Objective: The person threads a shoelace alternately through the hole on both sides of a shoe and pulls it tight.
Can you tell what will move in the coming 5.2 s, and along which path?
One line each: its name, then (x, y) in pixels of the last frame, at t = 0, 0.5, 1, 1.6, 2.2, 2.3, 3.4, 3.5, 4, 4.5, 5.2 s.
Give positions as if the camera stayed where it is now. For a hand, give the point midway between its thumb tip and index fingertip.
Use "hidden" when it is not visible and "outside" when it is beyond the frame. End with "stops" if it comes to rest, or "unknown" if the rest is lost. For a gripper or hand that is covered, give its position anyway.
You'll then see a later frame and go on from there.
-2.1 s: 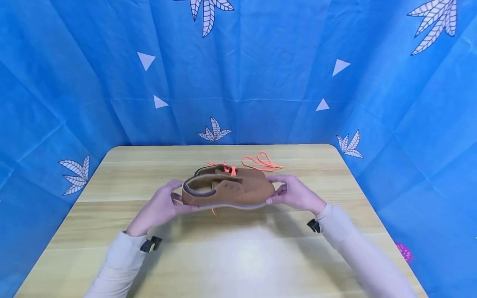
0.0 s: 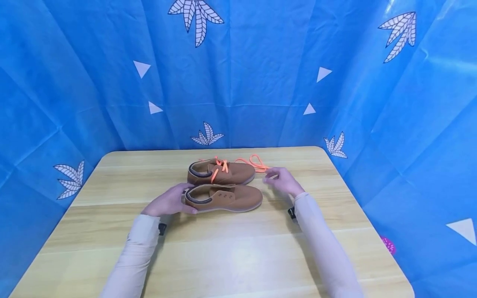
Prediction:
orange shoelace: (255, 164) (253, 163) (254, 165) (269, 170) (267, 190) (266, 191) (251, 199) (245, 202) (218, 204) (211, 193) (220, 187)
left hand: (194, 201) (197, 201) (197, 200) (196, 204) (196, 202) (196, 203) (203, 191) (212, 189) (217, 198) (203, 201) (173, 195)
right hand: (261, 177) (252, 161) (260, 167) (279, 157) (284, 169) (283, 175) (242, 188) (235, 190) (228, 187) (239, 190) (268, 186)

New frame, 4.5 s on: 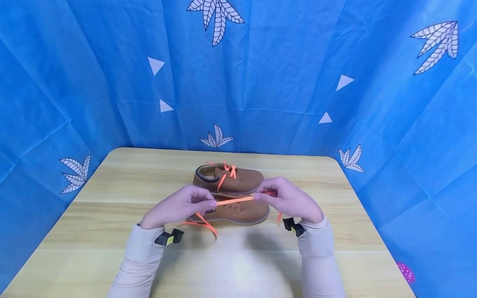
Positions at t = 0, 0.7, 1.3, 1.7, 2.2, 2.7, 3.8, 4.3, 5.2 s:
orange shoelace: (221, 203) (231, 196) (234, 209) (242, 226) (232, 229) (237, 230) (238, 235) (236, 234) (234, 234)
left hand: (211, 209) (180, 201) (158, 208) (178, 214) (209, 226) (211, 222) (223, 201) (226, 206) (230, 207)
right hand: (252, 201) (281, 197) (293, 212) (282, 209) (213, 227) (216, 224) (240, 221) (240, 228) (232, 220)

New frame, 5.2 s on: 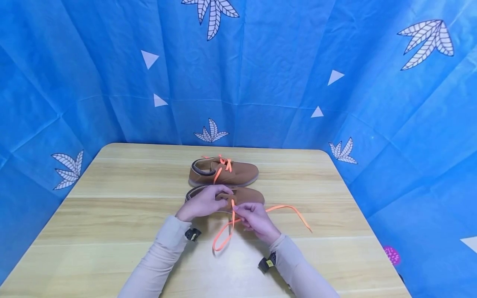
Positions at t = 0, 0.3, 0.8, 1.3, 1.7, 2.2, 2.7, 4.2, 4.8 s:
orange shoelace: (231, 225) (231, 226) (234, 222) (232, 221) (233, 219) (232, 213) stops
left hand: (227, 200) (227, 201) (227, 200) (227, 194) (220, 189) stops
right hand: (229, 212) (230, 212) (231, 188) (227, 195) (226, 192) (232, 181) (233, 197) (228, 179) (225, 169)

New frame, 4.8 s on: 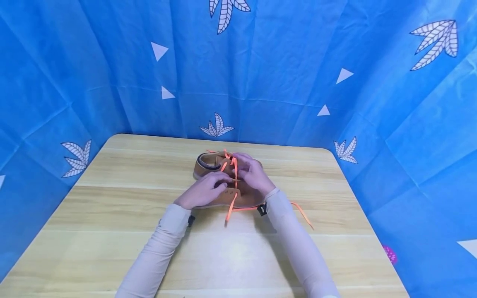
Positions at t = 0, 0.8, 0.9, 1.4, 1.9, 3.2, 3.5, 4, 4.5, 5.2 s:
orange shoelace: (233, 207) (237, 206) (239, 207) (237, 214) (238, 216) (242, 217) stops
left hand: (226, 183) (229, 208) (230, 209) (234, 213) (234, 216) (237, 220) stops
right hand: (231, 163) (233, 167) (233, 167) (228, 167) (226, 166) (232, 177) (231, 176) (229, 174) (230, 171) (231, 177)

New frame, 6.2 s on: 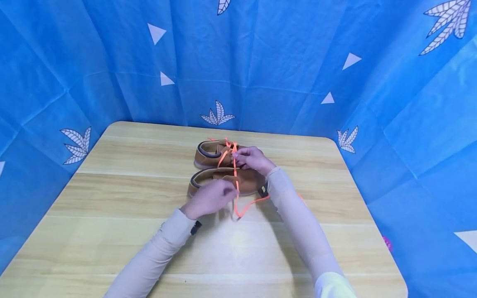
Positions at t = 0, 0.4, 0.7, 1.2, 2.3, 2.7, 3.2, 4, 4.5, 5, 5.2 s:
orange shoelace: (238, 204) (233, 201) (233, 200) (232, 196) (237, 181) (236, 178) (236, 169) (236, 173) (237, 168) (238, 181) (239, 181)
left hand: (234, 196) (223, 178) (222, 181) (224, 179) (224, 179) (223, 179) (234, 187) (240, 203) (241, 194) (227, 180) (226, 182)
right hand: (229, 157) (229, 162) (229, 162) (229, 154) (231, 124) (231, 116) (227, 118) (236, 102) (239, 100) (254, 125) (251, 140)

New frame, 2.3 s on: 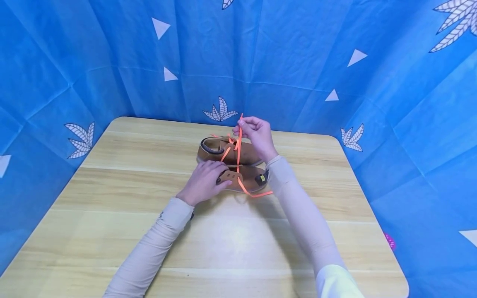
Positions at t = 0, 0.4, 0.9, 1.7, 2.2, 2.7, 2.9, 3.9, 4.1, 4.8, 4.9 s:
orange shoelace: (240, 178) (239, 175) (239, 167) (239, 170) (241, 166) (242, 179) (242, 178) (242, 184) (241, 185) stops
left hand: (226, 176) (226, 176) (237, 184) (243, 200) (244, 191) (230, 177) (229, 179) (229, 180) (229, 179) stops
right hand: (235, 121) (235, 113) (231, 115) (240, 99) (243, 96) (258, 123) (255, 138) (237, 176) (237, 177) (237, 180) (239, 180)

